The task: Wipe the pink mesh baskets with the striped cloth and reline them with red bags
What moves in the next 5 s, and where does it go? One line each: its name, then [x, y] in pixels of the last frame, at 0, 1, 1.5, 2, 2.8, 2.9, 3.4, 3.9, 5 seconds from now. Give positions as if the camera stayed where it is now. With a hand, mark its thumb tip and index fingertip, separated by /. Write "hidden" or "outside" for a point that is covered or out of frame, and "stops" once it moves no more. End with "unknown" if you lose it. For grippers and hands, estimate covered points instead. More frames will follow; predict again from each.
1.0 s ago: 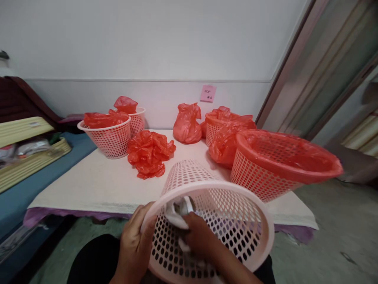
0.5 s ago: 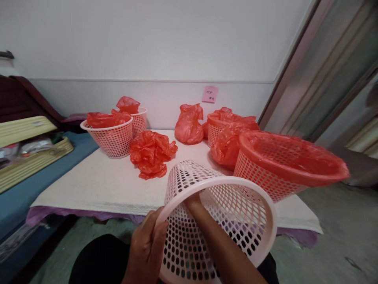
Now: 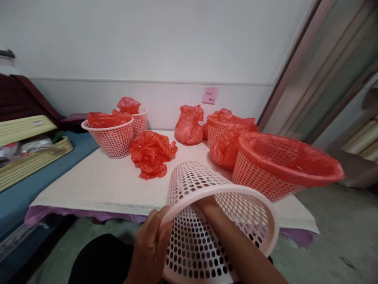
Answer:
light pink mesh basket: [216, 221] [194, 225] [198, 236] [206, 233] [193, 218] [194, 217] [197, 217] [173, 218] [168, 196]
brown, grey and white striped cloth: hidden [176, 250] [168, 245] [161, 241] [181, 214] [184, 204] [187, 204] [192, 204] [215, 209]
left hand: [167, 223]/[173, 209] [128, 214]/[132, 208] [141, 210]/[145, 213] [150, 213]/[151, 208] [157, 220]/[161, 213] [157, 220]/[162, 212] [162, 222]/[165, 214] [128, 208]/[127, 202] [144, 226]/[128, 202]

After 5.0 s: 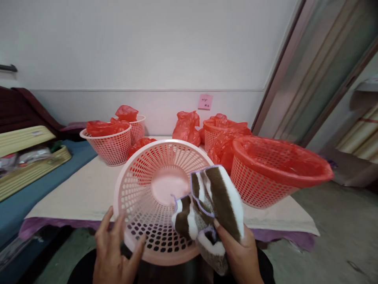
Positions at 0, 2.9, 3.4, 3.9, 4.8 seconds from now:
light pink mesh basket: [164, 201] hidden hidden [126, 208] [176, 167]
brown, grey and white striped cloth: [210, 213] [163, 216] [190, 224] [176, 218] [204, 229]
right hand: [216, 218]/[216, 213] [166, 230]/[162, 217] [196, 230]/[195, 209] [199, 198]/[192, 172] unknown

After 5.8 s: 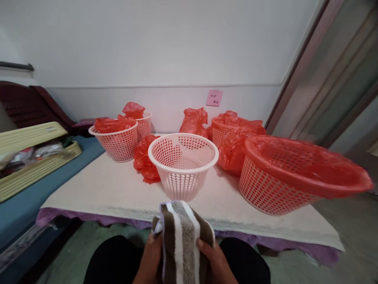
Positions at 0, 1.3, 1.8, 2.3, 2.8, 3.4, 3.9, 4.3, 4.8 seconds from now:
brown, grey and white striped cloth: [183, 241] [173, 256] [180, 260] [179, 263] [179, 266] [184, 263] [174, 260] [173, 258] [176, 257]
left hand: [173, 227]/[173, 226] [164, 229]/[164, 228] [158, 229]/[161, 228] [163, 243]/[165, 247] [174, 241]/[176, 243] [170, 243]/[172, 244] [164, 234]/[172, 236] [160, 235]/[171, 240] [173, 242]/[176, 240]

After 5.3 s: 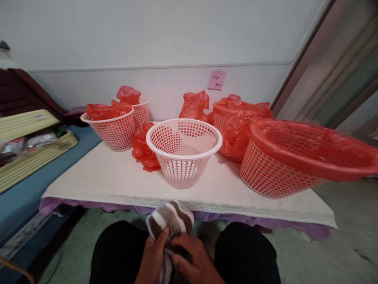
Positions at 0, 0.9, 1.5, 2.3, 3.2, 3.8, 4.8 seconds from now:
brown, grey and white striped cloth: [170, 230] [174, 236] [176, 234] [173, 263] [192, 255] [188, 261] [183, 259]
right hand: [178, 252]/[172, 240] [200, 253]/[182, 221] [196, 222]/[195, 208] [202, 248]/[202, 216] [231, 236]/[223, 227] [225, 238]/[218, 237] [204, 248]/[201, 251]

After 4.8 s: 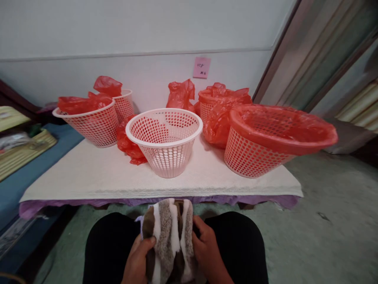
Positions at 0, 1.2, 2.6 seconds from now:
brown, grey and white striped cloth: [168, 239] [177, 231] [175, 239]
left hand: [156, 235]/[155, 228] [156, 220]/[157, 213] [159, 208]/[165, 207]
right hand: [187, 226]/[185, 230] [207, 210]/[200, 207] [212, 208]/[210, 200]

